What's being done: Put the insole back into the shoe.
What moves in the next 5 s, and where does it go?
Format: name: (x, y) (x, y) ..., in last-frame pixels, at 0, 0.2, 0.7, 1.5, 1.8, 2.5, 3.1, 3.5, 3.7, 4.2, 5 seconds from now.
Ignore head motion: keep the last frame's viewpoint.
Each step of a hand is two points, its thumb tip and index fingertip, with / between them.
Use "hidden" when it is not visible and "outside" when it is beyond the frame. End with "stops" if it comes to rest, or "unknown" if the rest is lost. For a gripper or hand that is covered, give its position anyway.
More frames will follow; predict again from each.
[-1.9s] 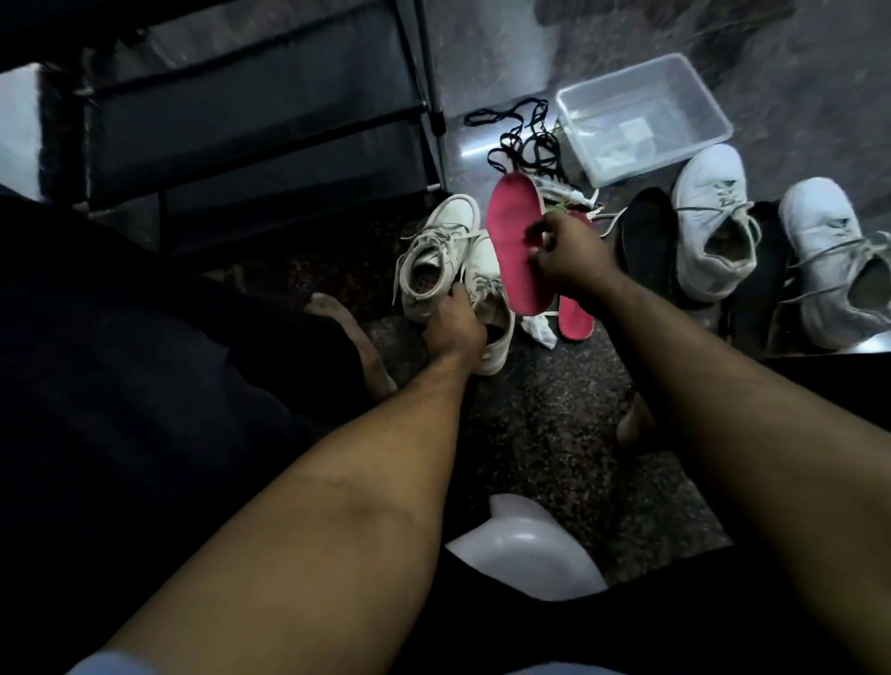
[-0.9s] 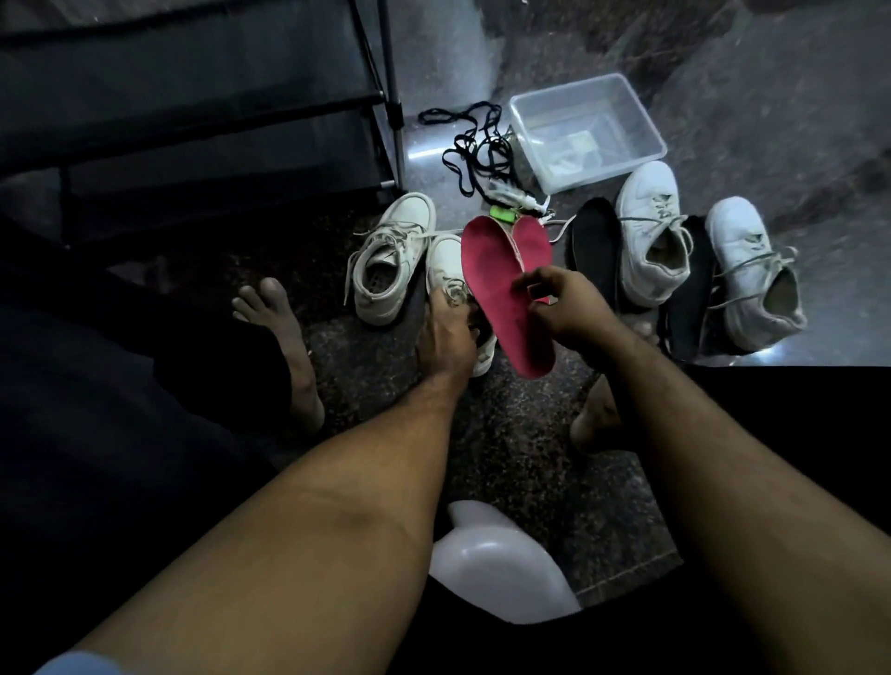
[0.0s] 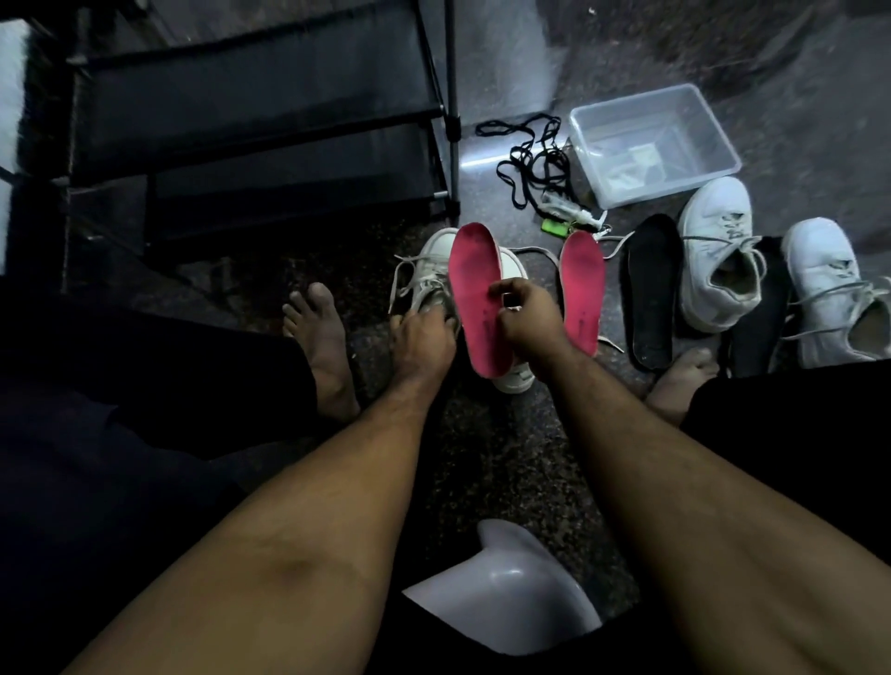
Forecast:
pink insole: (480, 299) (484, 309) (510, 315) (497, 334) (489, 350) (479, 360) (492, 389) (495, 386) (500, 388) (501, 399) (498, 400)
off-white sneaker: (434, 283) (434, 286) (443, 306) (444, 305) (449, 312) stops
left hand: (448, 318)/(442, 316) (444, 323)/(445, 316) (450, 333)/(450, 321) (453, 293)/(440, 294) (461, 302)/(447, 299) (467, 301)/(459, 298) (474, 306)/(468, 298) (475, 300)/(461, 300) unknown
right hand: (508, 317)/(486, 293) (514, 327)/(492, 305) (539, 332)/(521, 316) (506, 329)/(506, 334) (492, 341)/(518, 361) (478, 355)/(486, 359) (469, 369)/(482, 356) (490, 345)/(500, 342) (491, 357)/(492, 354) (465, 369)/(479, 351) (471, 365)/(485, 354)

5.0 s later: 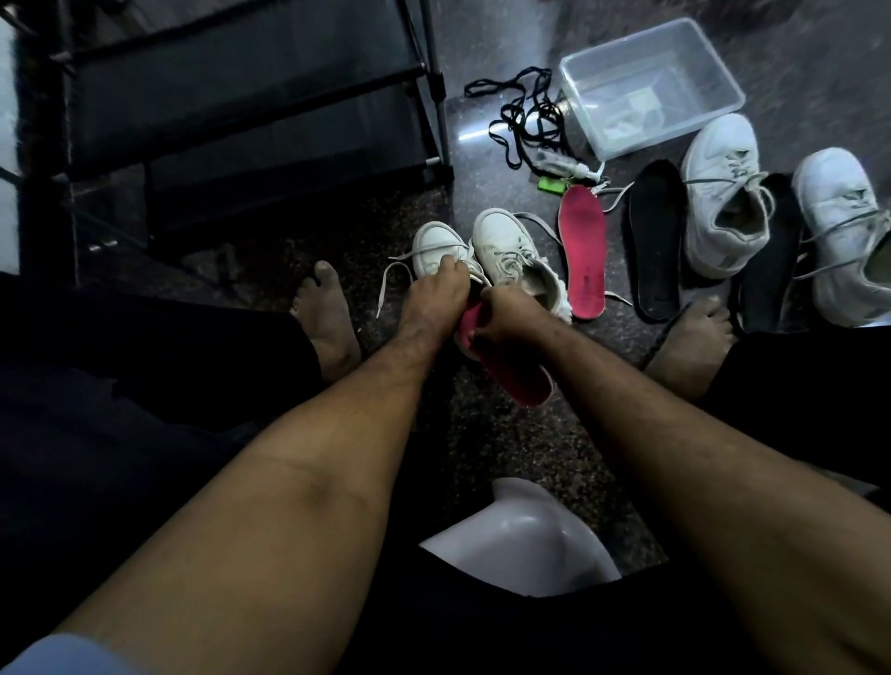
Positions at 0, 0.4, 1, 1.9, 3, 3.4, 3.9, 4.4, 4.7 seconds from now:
pink insole: (501, 359) (490, 347) (492, 337) (492, 324) (491, 328) (482, 323) (486, 324) hidden hidden
left hand: (452, 276)/(455, 270) (454, 276)/(453, 269) (472, 279)/(461, 277) (469, 275)/(464, 268) (470, 281)/(466, 270) (477, 278)/(466, 274) (476, 299)/(460, 281) (486, 323)/(456, 281) (454, 301)/(446, 272)
right hand: (471, 326)/(485, 315) (462, 322)/(465, 311) (496, 315)/(512, 316) (494, 331)/(514, 330) (505, 342)/(520, 345) (484, 323)/(515, 298) (502, 311)/(527, 285) (500, 290)/(507, 288) (504, 286)/(504, 288)

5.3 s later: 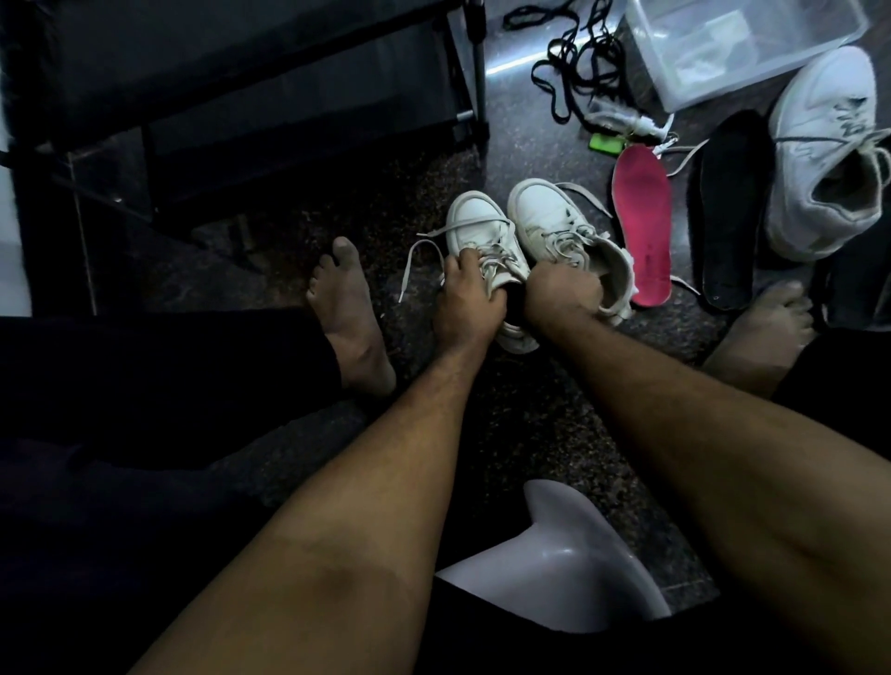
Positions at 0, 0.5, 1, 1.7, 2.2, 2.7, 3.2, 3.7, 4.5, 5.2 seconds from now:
pink insole: (643, 225) (643, 225) (643, 225) (648, 215) (642, 219) (651, 211) (677, 274) (678, 322) (650, 333) (634, 336)
off-white sneaker: (490, 267) (485, 261) (479, 249) stops
off-white sneaker: (569, 248) (569, 248) (572, 256) (561, 249) (566, 246) (564, 261) (570, 272) (569, 265) stops
left hand: (500, 291)/(478, 266) (486, 270)/(469, 252) (560, 268)/(559, 242) (592, 276)/(574, 250) (584, 261)/(575, 245) (577, 257)/(569, 254) (572, 263)/(567, 257) (598, 252)/(582, 248) (593, 252)/(580, 249) (592, 265)/(588, 254)
right hand: (550, 284)/(549, 280) (502, 295)/(534, 285) (606, 284)/(616, 280) (643, 272)/(689, 260) (677, 269)/(673, 257) (700, 252)/(687, 243) (770, 263)/(743, 253) (778, 312)/(775, 293) (652, 342)/(672, 356) (632, 329)/(633, 332)

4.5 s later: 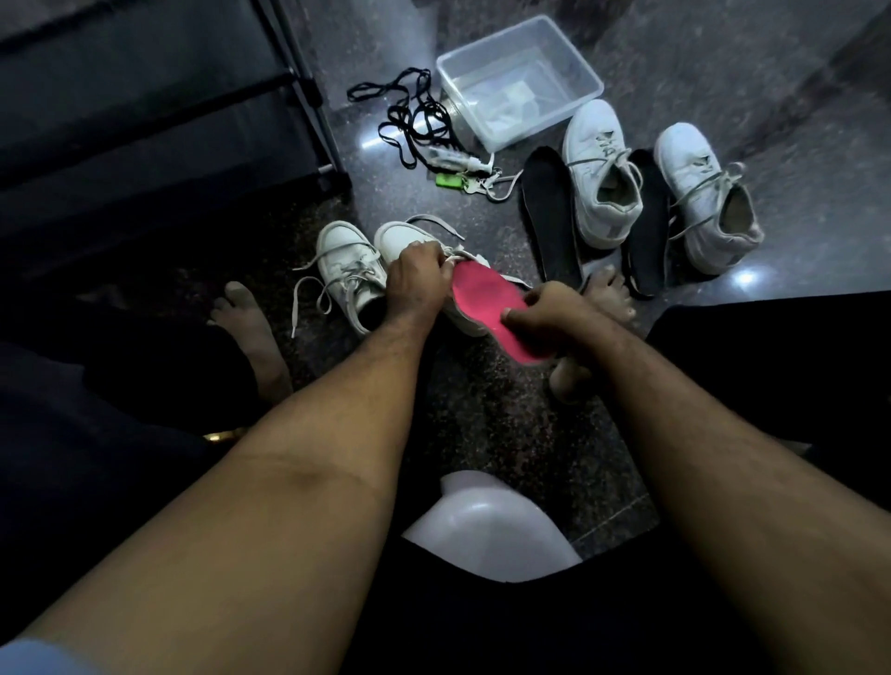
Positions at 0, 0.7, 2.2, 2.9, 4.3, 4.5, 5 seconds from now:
pink insole: (497, 310) (487, 316) (479, 313) hidden hidden hidden (470, 297)
right hand: (499, 317)/(521, 327) (485, 311)/(485, 313) (477, 301)/(504, 280) (463, 285)/(474, 270) (465, 273)/(466, 269) (466, 278)/(475, 271) (475, 311)/(488, 303)

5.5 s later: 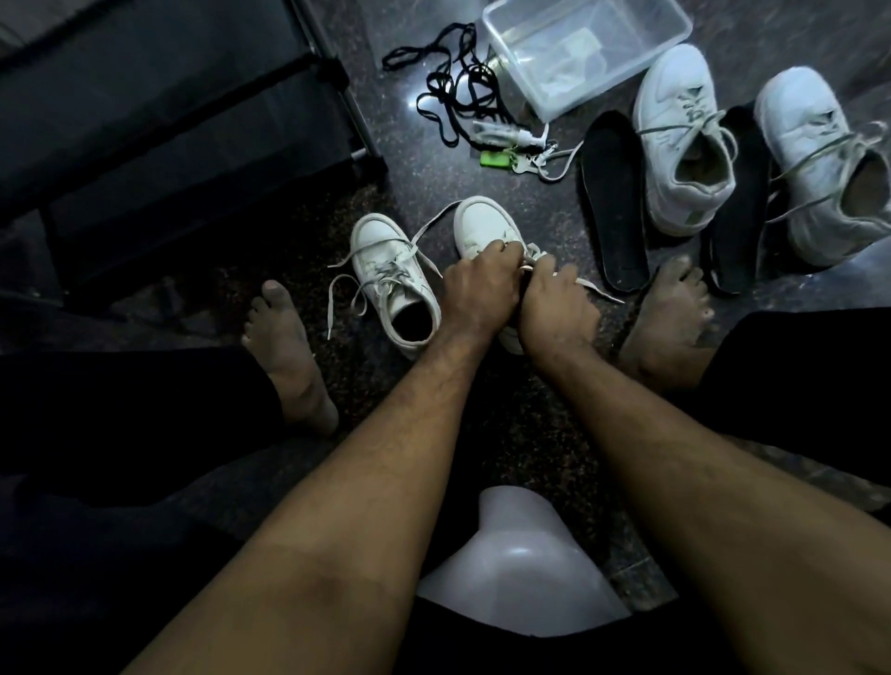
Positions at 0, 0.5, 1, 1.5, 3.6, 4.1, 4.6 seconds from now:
off-white sneaker: (498, 269) (503, 271) (500, 271) (500, 271) (496, 287) (469, 252) (473, 230)
white sneaker: (685, 139) (685, 139) (685, 139) (685, 139) (685, 139) (685, 139) (696, 104)
left hand: (522, 263)/(511, 259) (515, 269)/(505, 263) (519, 267)/(506, 260) (521, 267)/(504, 261) (492, 299)/(476, 279) (473, 223)/(466, 212) (594, 195)/(590, 183)
right hand: (541, 276)/(544, 270) (551, 290)/(561, 278) (541, 290)/(555, 278) (504, 346)/(517, 326) (544, 256)/(549, 243) unknown

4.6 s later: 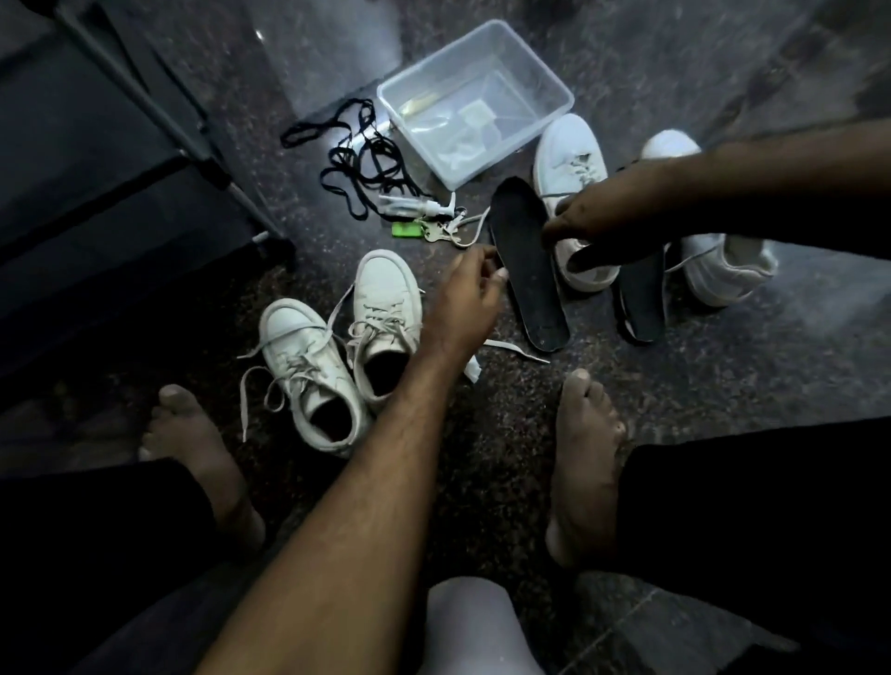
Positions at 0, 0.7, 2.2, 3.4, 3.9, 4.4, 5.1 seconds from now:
white sneaker: (576, 195) (587, 198) (439, 268) (484, 280) (502, 284) (511, 288) (510, 289)
black insole: (642, 285) (642, 285) (642, 285) (642, 285) (651, 220) (691, 156) (652, 232)
left hand: (501, 273)/(497, 260) (507, 348)/(490, 355) (440, 270)/(418, 264) (492, 278)/(451, 278) (497, 273)/(458, 250) (508, 290)/(495, 273) (521, 329)/(498, 281)
right hand: (570, 261)/(564, 243) (589, 290)/(597, 276) (503, 339)/(516, 309) (537, 351)/(559, 304) (634, 310)/(655, 280) (649, 267)/(656, 239) (633, 308)/(638, 283)

